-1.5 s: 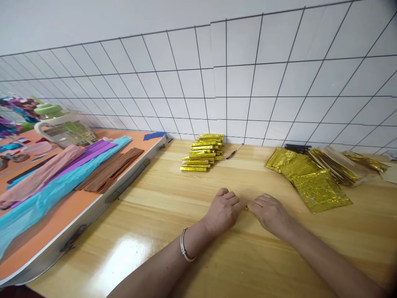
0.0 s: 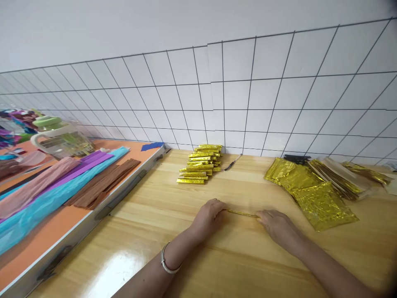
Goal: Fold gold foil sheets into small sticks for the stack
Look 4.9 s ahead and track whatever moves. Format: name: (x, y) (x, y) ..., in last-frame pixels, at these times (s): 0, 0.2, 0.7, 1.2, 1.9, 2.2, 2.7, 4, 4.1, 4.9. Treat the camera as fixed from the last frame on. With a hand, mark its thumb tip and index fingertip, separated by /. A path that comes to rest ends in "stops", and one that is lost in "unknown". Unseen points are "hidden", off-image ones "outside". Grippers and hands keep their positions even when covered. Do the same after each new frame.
gold foil strip: (240, 214) (243, 213) (240, 215) (236, 215) (241, 220) (242, 223) (245, 227) (243, 228) (244, 227) (244, 219)
left hand: (225, 211)/(229, 211) (227, 210)/(229, 211) (224, 206)/(225, 211) (227, 206)/(230, 206) (239, 221)/(243, 221) (235, 218)/(240, 220) (234, 229)/(233, 232) (231, 229)/(232, 231) (229, 229)/(232, 230) (219, 221)/(228, 221)
right hand: (262, 219)/(259, 220) (261, 221)/(261, 223) (260, 227)/(266, 236) (248, 231)/(253, 240) (250, 230)/(254, 240) (251, 230)/(256, 239) (254, 229)/(258, 237) (253, 231)/(254, 238) (253, 230)/(257, 239) (261, 224)/(255, 225)

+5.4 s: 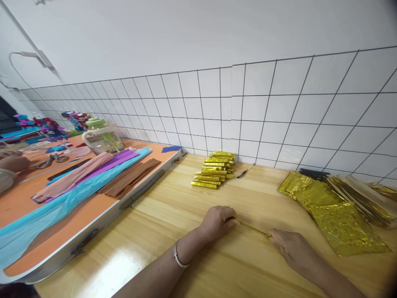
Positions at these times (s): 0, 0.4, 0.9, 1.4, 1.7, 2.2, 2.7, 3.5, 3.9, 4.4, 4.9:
gold foil strip: (254, 228) (258, 229) (267, 239) (263, 252) (265, 254) (258, 233) (260, 247) (255, 235) (253, 228) (253, 227) (259, 230)
left hand: (239, 222)/(234, 221) (243, 225)/(233, 229) (242, 228)/(233, 234) (261, 260)/(257, 255) (263, 260)/(254, 261) (244, 238)/(241, 241) (250, 255)/(250, 255) (241, 232)/(242, 236) (240, 223)/(239, 226) (240, 220)/(231, 223) (241, 223)/(232, 231)
right hand: (273, 240)/(270, 244) (276, 232)/(284, 247) (289, 235)/(301, 260) (268, 249)/(283, 261) (270, 253)/(286, 264) (273, 238)/(274, 243) (274, 255)/(266, 261) (271, 243)/(269, 251) (272, 239)/(266, 243) (271, 239)/(280, 252) (281, 236)/(290, 258)

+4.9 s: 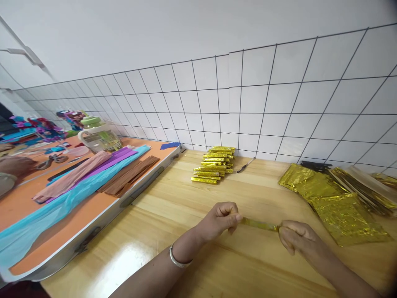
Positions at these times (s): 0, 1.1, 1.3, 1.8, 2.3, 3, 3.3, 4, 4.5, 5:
gold foil strip: (260, 224) (262, 227) (261, 225) (264, 233) (258, 221) (265, 225) (268, 228) (266, 236) (264, 237) (267, 243)
left hand: (241, 218)/(232, 225) (254, 221)/(253, 214) (254, 224)/(252, 207) (252, 225)/(252, 222) (247, 214)/(246, 216) (257, 232)/(260, 231) (264, 234)/(266, 241) (260, 236)/(260, 216) (260, 237)/(261, 218) (261, 240)/(268, 219)
right hand: (282, 229)/(292, 251) (271, 226)/(271, 239) (272, 223)/(272, 238) (273, 225)/(275, 239) (275, 220)/(270, 212) (276, 219)/(275, 206) (280, 219)/(281, 206) (273, 226)/(274, 215) (271, 230)/(267, 215) (270, 230)/(265, 213)

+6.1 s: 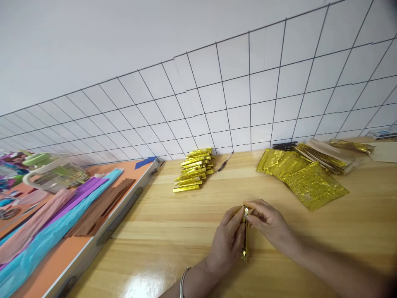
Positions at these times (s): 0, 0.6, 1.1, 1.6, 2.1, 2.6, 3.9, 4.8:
gold foil strip: (245, 233) (243, 234) (244, 234) (243, 234) (242, 229) (242, 228) (241, 231) (241, 215)
left hand: (243, 226)/(249, 208) (241, 224)/(247, 208) (241, 224)/(247, 209) (240, 224)/(246, 210) (237, 221)/(242, 208) (238, 225)/(244, 214) (246, 230)/(246, 213) (232, 222)/(236, 205)
right hand: (249, 215)/(243, 205) (249, 215)/(247, 207) (248, 215)/(246, 207) (247, 217)/(243, 206) (249, 213)/(250, 205) (247, 215)/(252, 220) (248, 214)/(248, 220) (253, 216)/(247, 211)

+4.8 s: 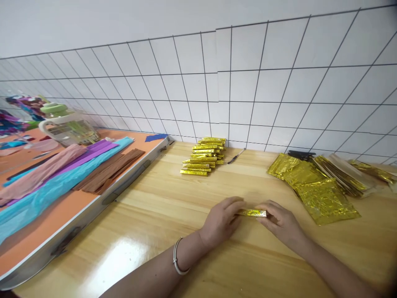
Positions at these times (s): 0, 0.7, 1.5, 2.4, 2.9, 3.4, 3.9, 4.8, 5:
gold foil strip: (249, 213) (242, 213) (250, 218) (254, 219) (254, 221) (255, 222) (255, 221) (257, 226) (257, 226)
left hand: (239, 216)/(247, 202) (243, 206)/(236, 195) (251, 228)/(254, 206) (252, 224)/(253, 209) (253, 224)/(255, 207) (253, 226)/(255, 206) (252, 225)/(254, 206) (253, 226)/(258, 218) (253, 226)/(257, 216)
right hand: (261, 216)/(255, 209) (252, 227)/(249, 218) (261, 227)/(252, 214) (265, 221)/(258, 210) (267, 222)/(256, 214) (270, 224)/(257, 216) (270, 225)/(255, 219) (267, 219)/(261, 217) (266, 219)/(262, 217)

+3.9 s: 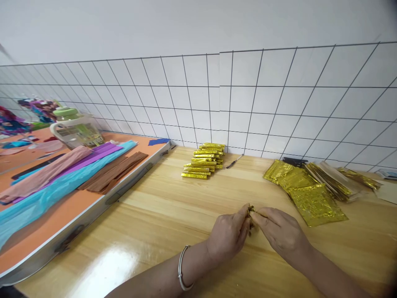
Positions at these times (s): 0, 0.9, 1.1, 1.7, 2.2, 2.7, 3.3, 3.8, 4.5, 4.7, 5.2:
gold foil strip: (251, 219) (252, 223) (252, 223) (252, 224) (252, 225) (253, 226) (254, 235) (255, 242) (252, 220) stops
left hand: (248, 223)/(250, 205) (249, 223)/(253, 216) (249, 223)/(252, 215) (249, 224)/(252, 216) (249, 224)/(252, 216) (250, 225)/(251, 220) (250, 229)/(251, 206) (252, 233)/(254, 210) (251, 237)/(255, 211) (249, 232)/(254, 213) (250, 231)/(251, 223)
right hand: (264, 222)/(250, 216) (261, 216)/(256, 215) (260, 217)/(256, 215) (259, 218)/(256, 217) (260, 219)/(258, 220) (260, 218)/(258, 221) (257, 222)/(253, 213) (256, 225)/(257, 219) (256, 221)/(259, 218) (255, 224)/(256, 210) (255, 227)/(253, 220)

